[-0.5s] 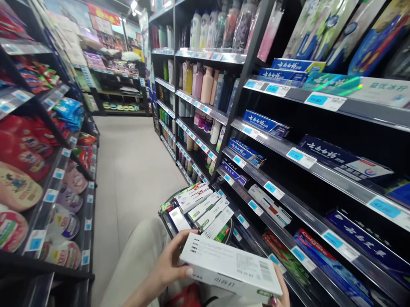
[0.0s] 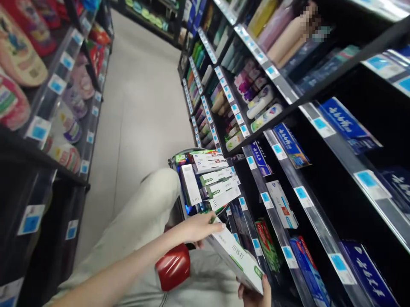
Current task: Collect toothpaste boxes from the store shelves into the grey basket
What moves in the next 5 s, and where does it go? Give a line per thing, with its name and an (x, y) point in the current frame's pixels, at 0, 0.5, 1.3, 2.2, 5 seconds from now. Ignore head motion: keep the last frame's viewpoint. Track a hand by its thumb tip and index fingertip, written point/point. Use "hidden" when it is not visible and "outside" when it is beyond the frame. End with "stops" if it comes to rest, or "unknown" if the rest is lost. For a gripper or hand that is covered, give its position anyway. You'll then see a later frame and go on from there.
white and green toothpaste box: (236, 256) (222, 236) (217, 232) (217, 228) (225, 200)
left hand: (224, 227)/(217, 224) (211, 204)/(209, 203) (207, 201)/(204, 203) (204, 203)/(205, 201) (210, 181)/(207, 171)
right hand: (262, 272)/(245, 269) (250, 251)/(234, 250) (246, 244)/(233, 244) (240, 253)/(240, 241) (240, 228)/(233, 227)

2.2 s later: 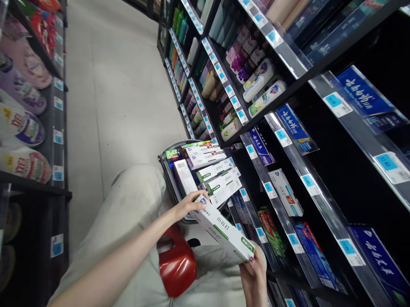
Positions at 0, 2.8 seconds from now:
white and green toothpaste box: (222, 230) (227, 194)
left hand: (206, 206)/(206, 203) (209, 177)/(205, 166)
right hand: (251, 256)/(248, 241) (245, 222)/(238, 221)

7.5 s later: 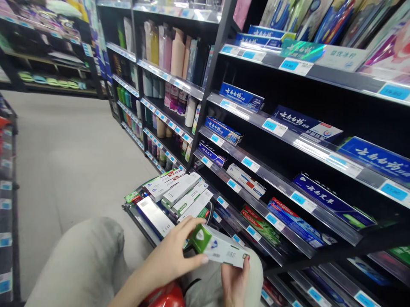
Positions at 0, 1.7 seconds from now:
left hand: (205, 257)/(206, 224) (181, 255)/(188, 242)
right hand: (247, 255)/(238, 246) (218, 258)/(236, 240)

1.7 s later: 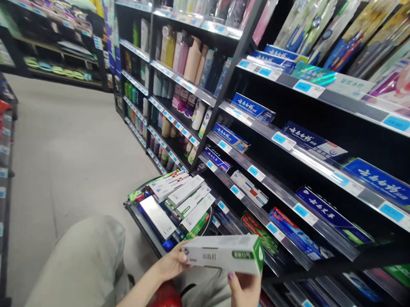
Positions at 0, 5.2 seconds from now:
left hand: (187, 259)/(193, 246) (164, 209)/(162, 211)

